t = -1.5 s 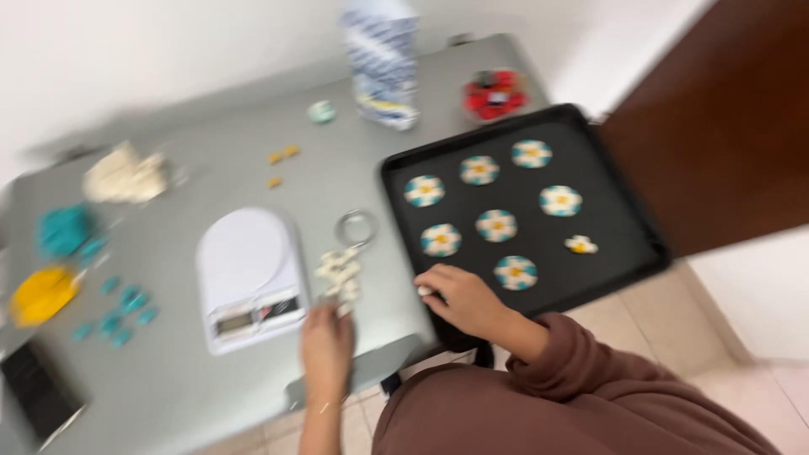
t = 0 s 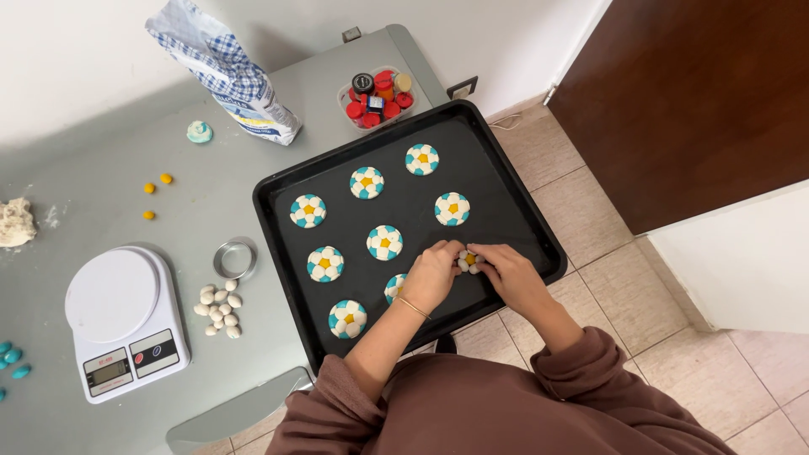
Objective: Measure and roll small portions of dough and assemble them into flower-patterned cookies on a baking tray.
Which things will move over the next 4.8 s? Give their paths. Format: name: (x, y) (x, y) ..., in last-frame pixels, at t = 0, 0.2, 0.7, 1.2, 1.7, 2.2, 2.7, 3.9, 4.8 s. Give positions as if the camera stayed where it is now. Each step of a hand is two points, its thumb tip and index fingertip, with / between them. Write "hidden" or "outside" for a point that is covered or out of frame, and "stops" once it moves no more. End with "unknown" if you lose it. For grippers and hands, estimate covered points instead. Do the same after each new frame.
white dough ball: (463, 263) (463, 262) (450, 273) (347, 344) (387, 318) (422, 294) (454, 272) stops
left hand: (459, 269)/(463, 253) (466, 274)/(459, 246) (443, 278)/(434, 256) (340, 354)/(333, 333) (233, 398)/(238, 385) (249, 345)/(257, 344) (457, 291)/(447, 264) (441, 292)/(424, 268) (47, 386)/(7, 392)
right hand: (480, 266)/(473, 245) (482, 261)/(474, 242) (455, 282)/(441, 263) (344, 364)/(321, 344) (255, 385)/(248, 379) (285, 318)/(277, 300) (484, 283)/(488, 261) (461, 261)/(448, 246) (55, 372)/(51, 334)

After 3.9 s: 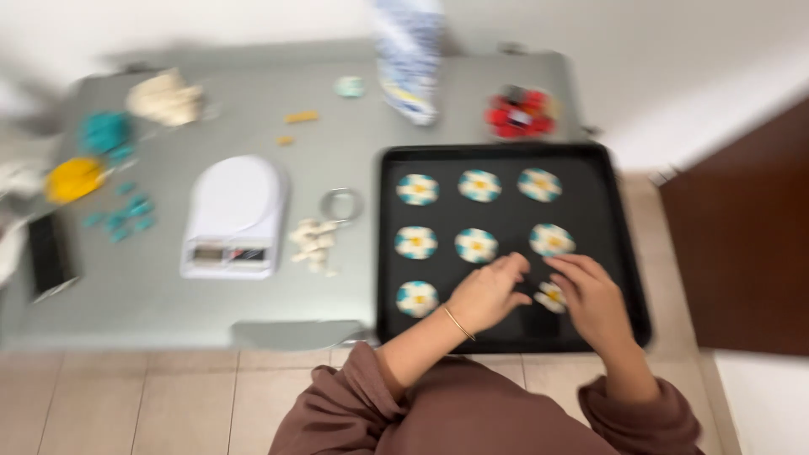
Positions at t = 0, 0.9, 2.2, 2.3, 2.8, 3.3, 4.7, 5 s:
teal dough ball: hidden (144, 205) (539, 272) (545, 271) (551, 271) (559, 280) stops
teal dough ball: hidden (139, 222) (498, 279) (515, 280) (533, 279) (532, 279) hidden hidden
teal dough ball: hidden hidden hidden hidden hidden hidden (145, 201) (177, 194)
left hand: (521, 299)/(516, 270) (163, 232)/(136, 223) (495, 285)/(497, 274) (511, 284)/(513, 273) (528, 285)/(534, 271) (525, 285)/(526, 268) (177, 336)/(161, 319) (156, 317)/(148, 302)
right hand: (553, 279)/(548, 259) (172, 224)/(182, 193) (547, 282)/(552, 268) (548, 276)/(552, 265) (551, 278)/(545, 269) (550, 281)/(563, 283) (186, 220)/(171, 215) (196, 195)/(178, 187)

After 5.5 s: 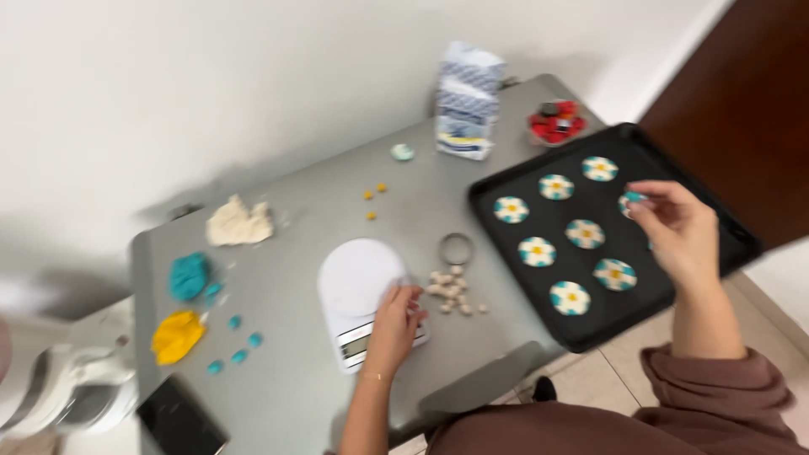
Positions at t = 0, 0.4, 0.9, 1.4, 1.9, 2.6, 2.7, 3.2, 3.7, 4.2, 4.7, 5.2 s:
teal dough ball: (635, 197) (684, 254) (670, 248) (693, 254) stops
white dough ball: hidden hidden hidden (457, 267) (459, 278) (671, 247) (676, 244) (702, 245) stops
white dough ball: hidden hidden hidden hidden (440, 280) (559, 243) (614, 227) (704, 206) (695, 225) (690, 232) stops
white dough ball: hidden hidden hidden hidden hidden (418, 291) (418, 291) (418, 291) (418, 291) (438, 281) (459, 271) (515, 279)
white dough ball: hidden hidden hidden hidden hidden hidden hidden hidden (503, 251) (476, 270) (453, 286) (446, 289)
left hand: (420, 312)/(416, 292) (413, 310)/(412, 274) (415, 318)/(404, 287) (415, 313)/(416, 288) (430, 309)/(435, 292) (535, 261)/(532, 252) (587, 251)/(586, 239) (682, 221)/(673, 220) (644, 213)/(638, 211) (546, 248)/(539, 241) (446, 307)/(443, 286) (442, 300)/(445, 290)
right hand: (623, 206)/(627, 187) (680, 260)/(690, 243) (669, 255)/(669, 245) (527, 280)/(520, 270) (467, 288)/(462, 279) (676, 249)/(674, 243) (677, 248)/(675, 242) (691, 227)/(684, 214) (677, 237)/(670, 233) (669, 226)/(662, 224) (500, 274)/(485, 266) (537, 280)/(535, 271)

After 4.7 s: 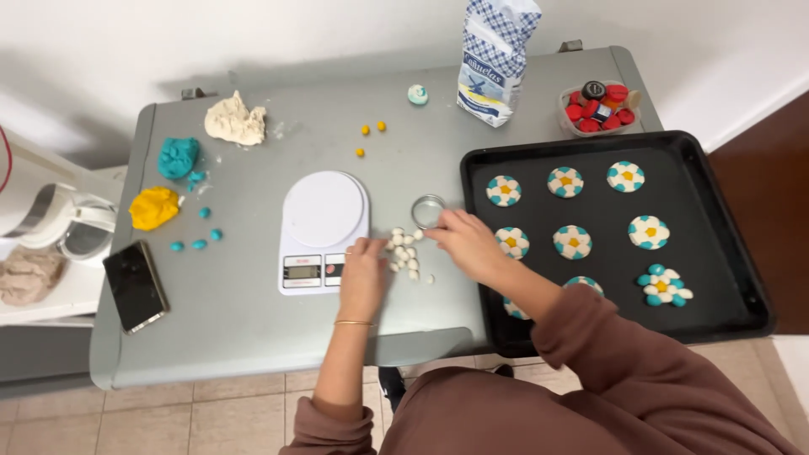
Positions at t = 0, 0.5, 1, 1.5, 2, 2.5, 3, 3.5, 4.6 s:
white dough ball: (418, 234) (463, 258) (612, 261) (614, 264) (618, 269) (632, 268) stops
white dough ball: (389, 244) (382, 246) hidden hidden hidden (623, 287) stops
left hand: (381, 262)/(384, 241) (381, 255)/(387, 246) (528, 288)/(545, 268) (600, 290)/(626, 273) (602, 287)/(623, 274) (627, 289)/(629, 274) (619, 289)/(629, 281) (503, 287)/(494, 274) (434, 284)/(429, 272)
right hand: (442, 247)/(430, 235) (471, 264)/(473, 255) (620, 263)/(618, 255) (623, 267)/(621, 262) (624, 275)/(621, 269) (668, 272)/(663, 259) (669, 299)/(668, 287) (551, 283)/(550, 270) (595, 303)/(598, 290)

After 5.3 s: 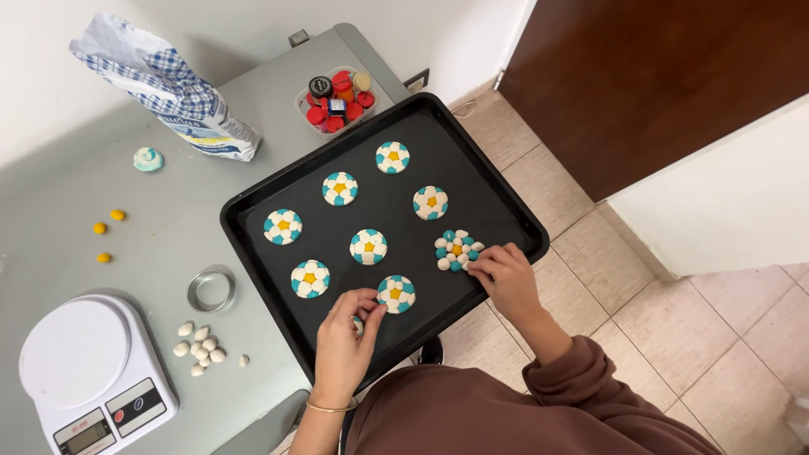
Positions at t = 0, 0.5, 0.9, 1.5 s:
left hand: (382, 308)/(375, 296) (443, 308)/(432, 265) (467, 295)/(455, 246) (455, 286)/(438, 239)
right hand: (472, 273)/(473, 265) (475, 310)/(457, 246) (485, 316)/(462, 249) (485, 287)/(457, 240)

